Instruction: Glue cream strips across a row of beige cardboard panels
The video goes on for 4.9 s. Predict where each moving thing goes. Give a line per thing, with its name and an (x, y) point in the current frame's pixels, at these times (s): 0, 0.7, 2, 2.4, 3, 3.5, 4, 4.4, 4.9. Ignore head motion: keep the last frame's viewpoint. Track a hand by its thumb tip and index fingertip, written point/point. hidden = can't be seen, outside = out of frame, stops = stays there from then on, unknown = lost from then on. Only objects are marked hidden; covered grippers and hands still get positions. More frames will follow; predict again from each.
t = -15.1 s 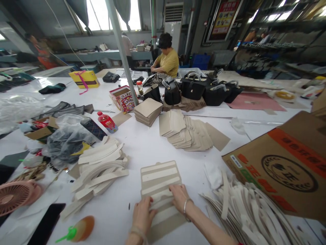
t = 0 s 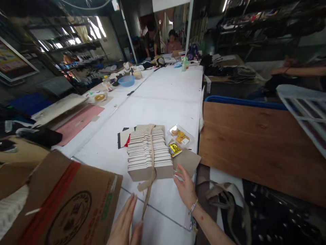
right hand: (175, 177)/(178, 166) (173, 177)/(173, 166) (173, 175)/(170, 164) (173, 173)/(170, 163) (175, 173)/(170, 163) (176, 175)/(170, 164) (175, 176)/(170, 164) (175, 175)/(170, 165) (175, 176)/(170, 167)

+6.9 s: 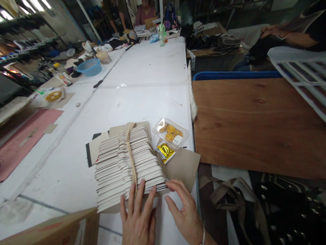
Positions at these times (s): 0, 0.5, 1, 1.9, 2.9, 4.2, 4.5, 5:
left hand: (148, 208)/(155, 189) (150, 205)/(154, 187) (150, 203)/(154, 186) (155, 204)/(154, 187) (149, 203)/(154, 186) (149, 200)/(153, 186) (149, 198)/(150, 183) (152, 194)/(152, 176)
right hand: (170, 197)/(167, 186) (169, 193)/(167, 187) (170, 195)/(167, 190) (167, 193)/(165, 186) (167, 192)/(167, 181) (164, 192)/(163, 183) (164, 191)/(163, 183) (164, 190)/(164, 174)

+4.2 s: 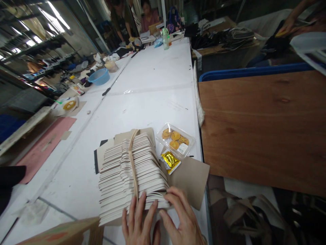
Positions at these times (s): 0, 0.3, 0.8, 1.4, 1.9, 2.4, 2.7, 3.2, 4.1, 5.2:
left hand: (151, 217)/(154, 202) (151, 215)/(151, 199) (154, 211)/(153, 191) (159, 210)/(155, 190) (159, 210)/(155, 190) (158, 210)/(155, 190) (159, 209)/(155, 190) (158, 209)/(155, 190) (161, 207)/(155, 188) (161, 206)/(156, 187)
right hand: (166, 211)/(164, 200) (165, 210)/(164, 201) (165, 209)/(166, 190) (164, 208)/(164, 189) (164, 209)/(165, 193) (163, 209)/(165, 194) (164, 206)/(165, 193) (163, 207)/(164, 193) (165, 200)/(165, 181) (163, 201)/(163, 190)

